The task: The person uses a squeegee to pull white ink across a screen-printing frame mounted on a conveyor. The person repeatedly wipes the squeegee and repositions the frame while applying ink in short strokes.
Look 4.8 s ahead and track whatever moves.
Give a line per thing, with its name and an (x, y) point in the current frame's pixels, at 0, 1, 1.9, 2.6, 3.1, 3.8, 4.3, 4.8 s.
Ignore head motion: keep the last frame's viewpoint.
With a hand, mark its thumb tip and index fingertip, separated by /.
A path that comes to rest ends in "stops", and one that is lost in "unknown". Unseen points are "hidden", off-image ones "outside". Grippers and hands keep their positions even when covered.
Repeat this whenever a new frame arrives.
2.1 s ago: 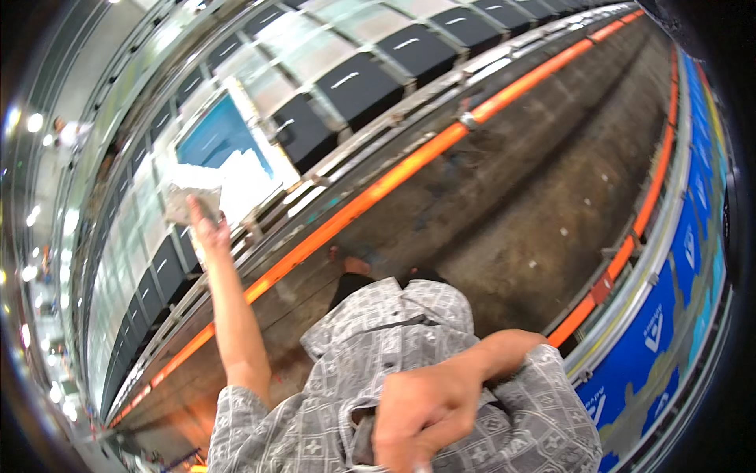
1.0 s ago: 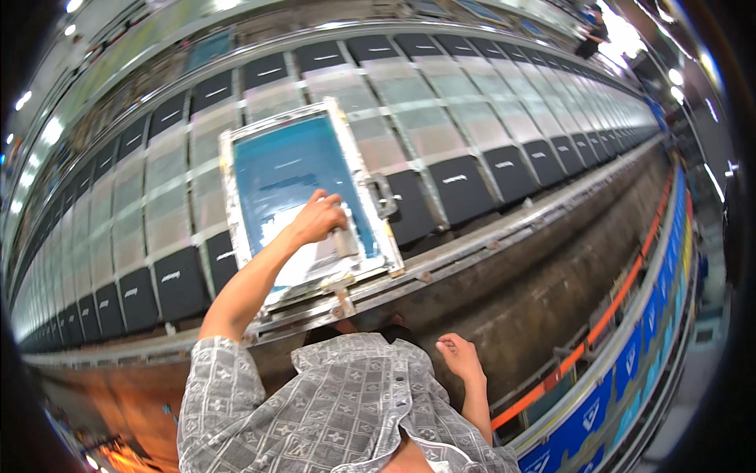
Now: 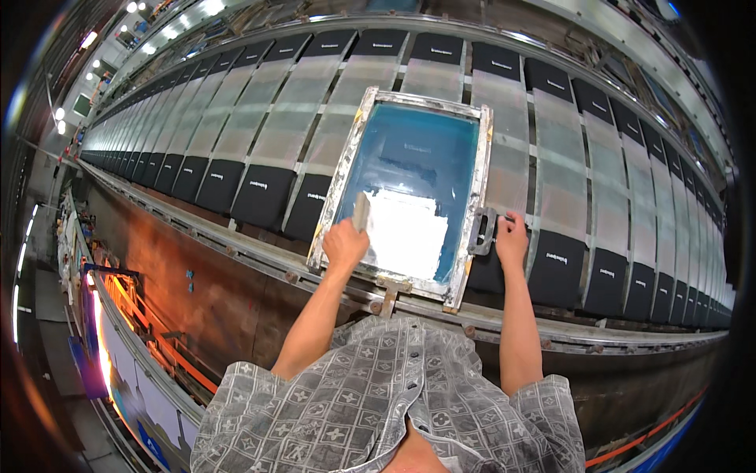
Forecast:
small gray ink-stained squeegee: (359, 220) (413, 192) (415, 194) (417, 189) (397, 244) (357, 245) (321, 236) (337, 176)
metal screen-printing frame with blue mesh: (408, 193) (408, 179) (408, 179) (408, 179) (408, 179) (371, 172) (336, 172) (336, 169)
left hand: (365, 231)/(353, 230) (401, 199)/(400, 192) (405, 201)/(401, 194) (404, 198)/(402, 190) (386, 248)/(385, 241) (337, 245)/(347, 236) (309, 234)/(311, 229) (326, 187)/(328, 179)
right hand: (503, 216)/(505, 215) (422, 200)/(431, 192) (426, 207)/(432, 201) (426, 204)/(432, 197) (426, 239)/(438, 229) (461, 186)/(465, 196) (418, 188)/(424, 195) (339, 188)/(351, 183)

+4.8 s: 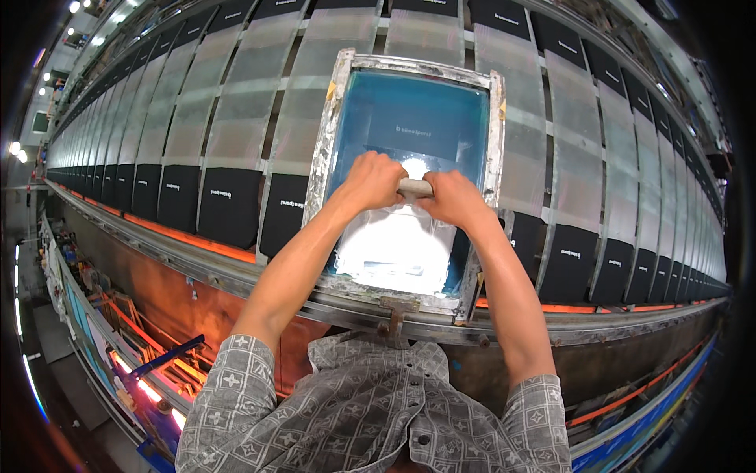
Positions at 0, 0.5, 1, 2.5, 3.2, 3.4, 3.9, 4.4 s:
small gray ink-stained squeegee: (410, 187) (414, 203) (406, 238) (304, 246) (312, 175) (313, 224) (320, 181) (322, 174)
metal screen-printing frame with blue mesh: (408, 180) (408, 180) (408, 180) (319, 164) stops
left hand: (396, 202)/(396, 190) (399, 218)/(396, 206) (394, 245)/(392, 236) (288, 248)/(294, 238) (303, 190)/(302, 175) (303, 229)/(301, 218) (307, 196)/(306, 184) (309, 190)/(308, 177)
right hand: (419, 207)/(430, 196) (423, 221)/(429, 212) (417, 249)/(424, 241) (423, 185)/(424, 191) (321, 191)/(331, 181) (322, 230)/(328, 222) (329, 197)/(335, 190) (330, 192)/(336, 182)

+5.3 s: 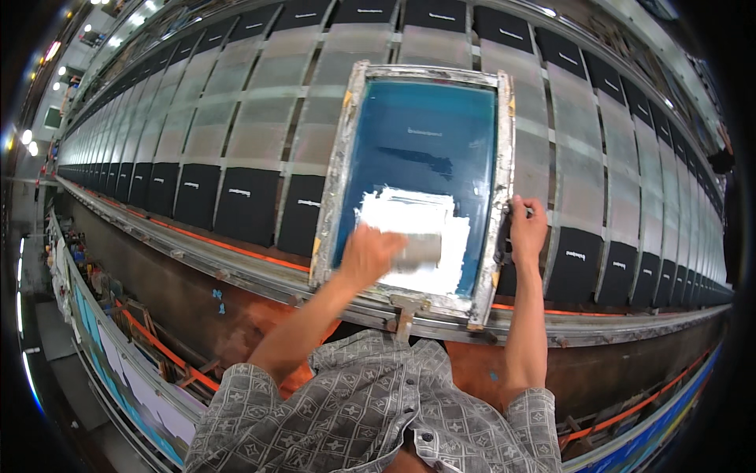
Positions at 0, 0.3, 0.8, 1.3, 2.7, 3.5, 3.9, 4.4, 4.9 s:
small gray ink-stained squeegee: (411, 250) (330, 253) (300, 242) (266, 247) (273, 244) (268, 251) (265, 246) (290, 253) (312, 177)
metal screen-printing frame with blue mesh: (417, 187) (347, 170) (340, 164) (332, 157) (329, 159) (327, 166) stops
left hand: (391, 247)/(404, 237) (315, 256)/(323, 246) (295, 250)/(295, 240) (266, 249)/(270, 240) (269, 247)/(273, 234) (265, 252)/(258, 239) (266, 250)/(258, 235) (269, 259)/(280, 242) (303, 187)/(302, 177)
right hand: (515, 197)/(516, 208) (446, 188)/(449, 194) (411, 185)/(415, 191) (384, 185)/(390, 180) (391, 204)/(408, 191) (526, 341)/(531, 331) (527, 342)/(531, 333) (526, 332)/(527, 327) (320, 189)/(327, 174)

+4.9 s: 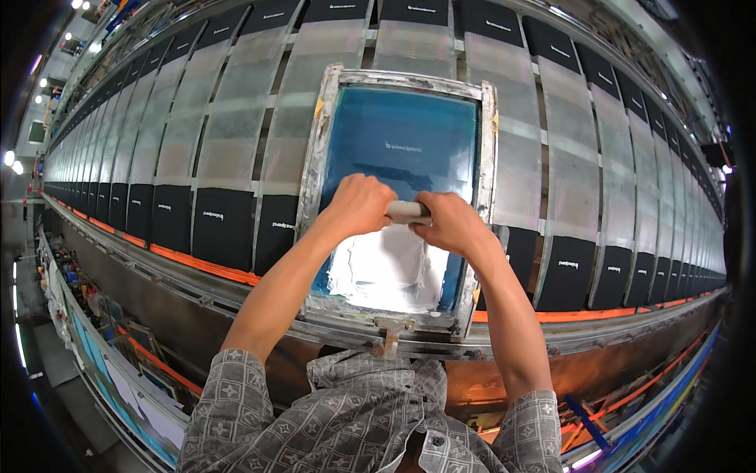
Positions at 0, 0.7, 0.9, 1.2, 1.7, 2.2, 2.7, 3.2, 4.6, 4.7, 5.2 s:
small gray ink-stained squeegee: (400, 212) (402, 241) (408, 207) (396, 275) (398, 279) (395, 257) (292, 266) (302, 233) (310, 198) (310, 192) (304, 263)
metal screen-printing frame with blue mesh: (399, 195) (399, 195) (399, 195) (399, 195) (399, 195) (396, 200) (305, 185) (294, 187) (304, 184) stops
left hand: (386, 220)/(384, 209) (384, 248)/(381, 243) (391, 223)/(389, 213) (381, 278)/(380, 269) (380, 274)/(381, 273) (376, 257)/(387, 251) (274, 266)/(281, 258) (287, 242)/(283, 231) (296, 214)/(297, 201) (297, 206)/(296, 192) (289, 268)/(287, 258)
right hand: (417, 227)/(421, 209) (415, 252)/(420, 244) (419, 224)/(424, 217) (406, 280)/(413, 271) (408, 283)/(414, 271) (503, 214)/(503, 219) (409, 203)/(411, 208) (347, 194)/(364, 185) (313, 214)/(322, 203) (314, 207)/(322, 195) (319, 259)/(331, 244)

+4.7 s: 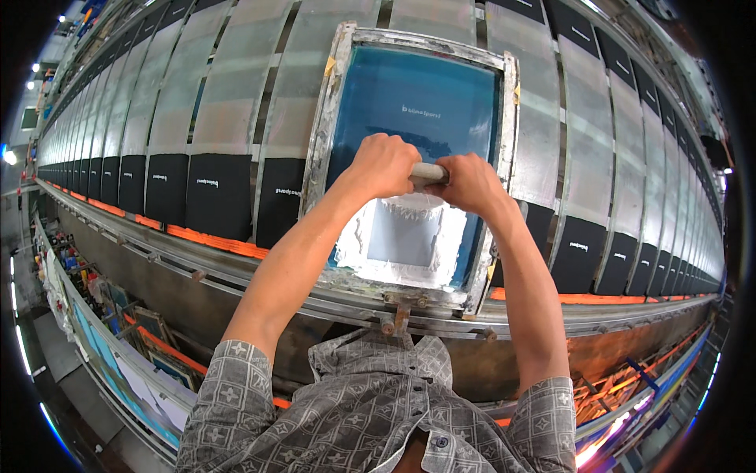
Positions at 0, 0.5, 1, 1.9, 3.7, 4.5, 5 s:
small gray ink-stained squeegee: (425, 173) (413, 251) (396, 277) (316, 182) (327, 173) (297, 256) (227, 222)
metal screen-printing frame with blue mesh: (413, 161) (413, 161) (404, 167) (310, 152) (310, 152) (300, 156) (229, 143)
left hand: (407, 186)/(406, 171) (394, 257)/(393, 246) (368, 266)/(382, 257) (301, 195)/(297, 183) (310, 188)/(311, 175) (274, 242)/(286, 233) (214, 228)/(218, 217)
right hand: (432, 190)/(439, 177) (448, 250)/(459, 232) (519, 182)/(513, 193) (360, 155)/(376, 146) (330, 189)/(340, 180) (423, 159)/(424, 171) (325, 153)/(331, 161)

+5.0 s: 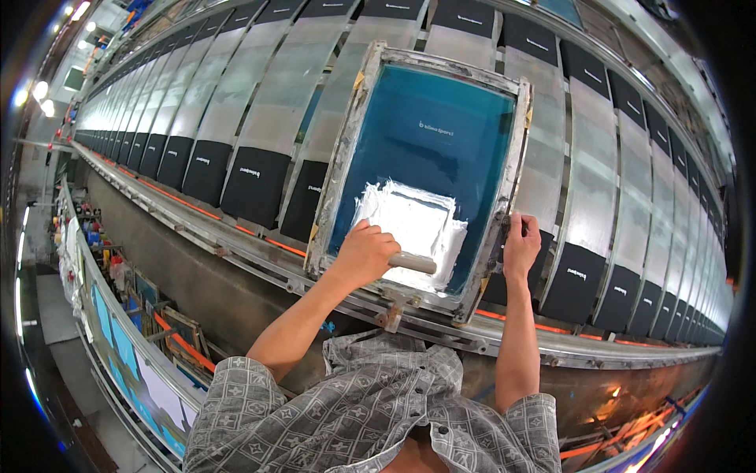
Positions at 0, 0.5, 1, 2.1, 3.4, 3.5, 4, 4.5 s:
small gray ink-stained squeegee: (405, 261) (424, 203) (409, 267) (434, 189) (336, 244) (323, 240) (335, 208) (332, 229)
metal screen-printing frame with blue mesh: (424, 179) (423, 178) (423, 178) (423, 178) (355, 160) (342, 158) stops
left hand: (383, 265)/(395, 254) (408, 211)/(406, 200) (396, 256)/(396, 258) (416, 199)/(416, 187) (318, 247)/(328, 237) (305, 242)/(315, 230) (321, 215)/(320, 202) (322, 225)/(319, 219)
right hand: (516, 214)/(514, 221) (453, 200)/(465, 197) (419, 266)/(430, 263) (439, 204)/(447, 197) (460, 189)/(460, 200) (444, 186)/(445, 195) (397, 174)/(413, 172) (338, 231)/(348, 226)

